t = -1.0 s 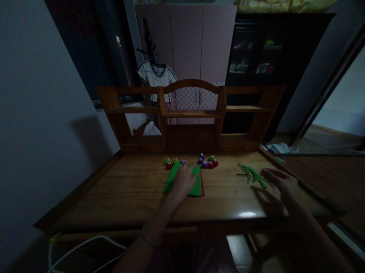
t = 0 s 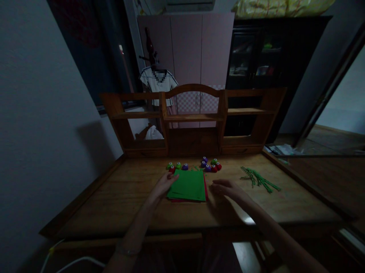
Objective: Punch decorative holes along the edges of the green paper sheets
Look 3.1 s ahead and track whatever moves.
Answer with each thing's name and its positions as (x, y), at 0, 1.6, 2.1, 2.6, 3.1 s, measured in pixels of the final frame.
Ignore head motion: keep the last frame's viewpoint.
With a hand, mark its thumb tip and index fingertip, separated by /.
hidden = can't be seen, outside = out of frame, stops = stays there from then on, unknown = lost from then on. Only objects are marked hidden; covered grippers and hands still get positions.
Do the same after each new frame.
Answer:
small green paper sheet: (186, 183) (180, 178) (183, 182) (185, 184) (184, 185)
left hand: (178, 175)/(177, 176) (174, 176)/(176, 176) (179, 178)/(180, 179) (180, 181)/(182, 181) (181, 182)/(182, 182)
right hand: (217, 185)/(214, 182) (213, 182)/(210, 183) (208, 177)/(207, 178) unknown

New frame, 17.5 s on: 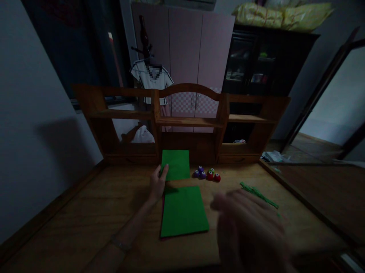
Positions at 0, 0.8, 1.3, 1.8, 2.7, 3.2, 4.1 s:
small green paper sheet: (176, 165) (182, 180) (177, 187) (174, 180) (146, 164) (168, 166) (184, 193)
red craft hole punch: hidden (159, 181) (159, 181) hidden hidden (199, 165) (203, 171)
left hand: (169, 167)/(170, 165) (163, 167)/(170, 170) (160, 166)/(167, 170) (164, 170)/(164, 168) (147, 166)/(147, 169) (165, 164)/(167, 164) (181, 176)/(181, 178)

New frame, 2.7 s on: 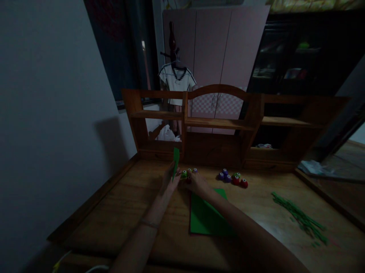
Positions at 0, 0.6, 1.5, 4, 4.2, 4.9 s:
small green paper sheet: (176, 162) (196, 166) (211, 195) (208, 215) (208, 215) (206, 212)
red craft hole punch: hidden (231, 169) (235, 176) (225, 187) (224, 188) (222, 188)
left hand: (176, 164)/(176, 166) (194, 164)/(195, 164) (209, 177)/(207, 179) (217, 186)/(213, 190) (216, 187)/(214, 191) (215, 184)/(215, 189)
right hand: (186, 184)/(187, 177) (234, 170)/(230, 167) (233, 176)/(230, 173) (225, 181)/(218, 180) (224, 183)/(218, 181) (222, 185)/(217, 182)

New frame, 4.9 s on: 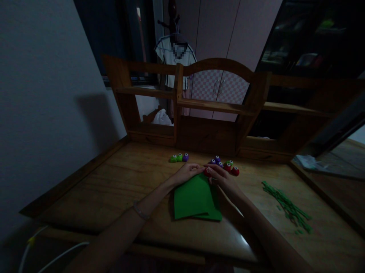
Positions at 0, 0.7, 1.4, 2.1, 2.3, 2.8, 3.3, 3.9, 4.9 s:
small green paper sheet: (191, 196) (191, 196) (190, 196) (191, 197) (191, 197) (191, 196) (191, 197) (190, 198) (199, 178)
right hand: (211, 170)/(206, 167) (208, 178)/(204, 177) (209, 174)/(205, 171) (208, 174)/(205, 172) (208, 174)/(205, 171) (207, 176)/(204, 175) (206, 175)/(203, 177) (204, 174)/(203, 177) (218, 166)/(216, 166)

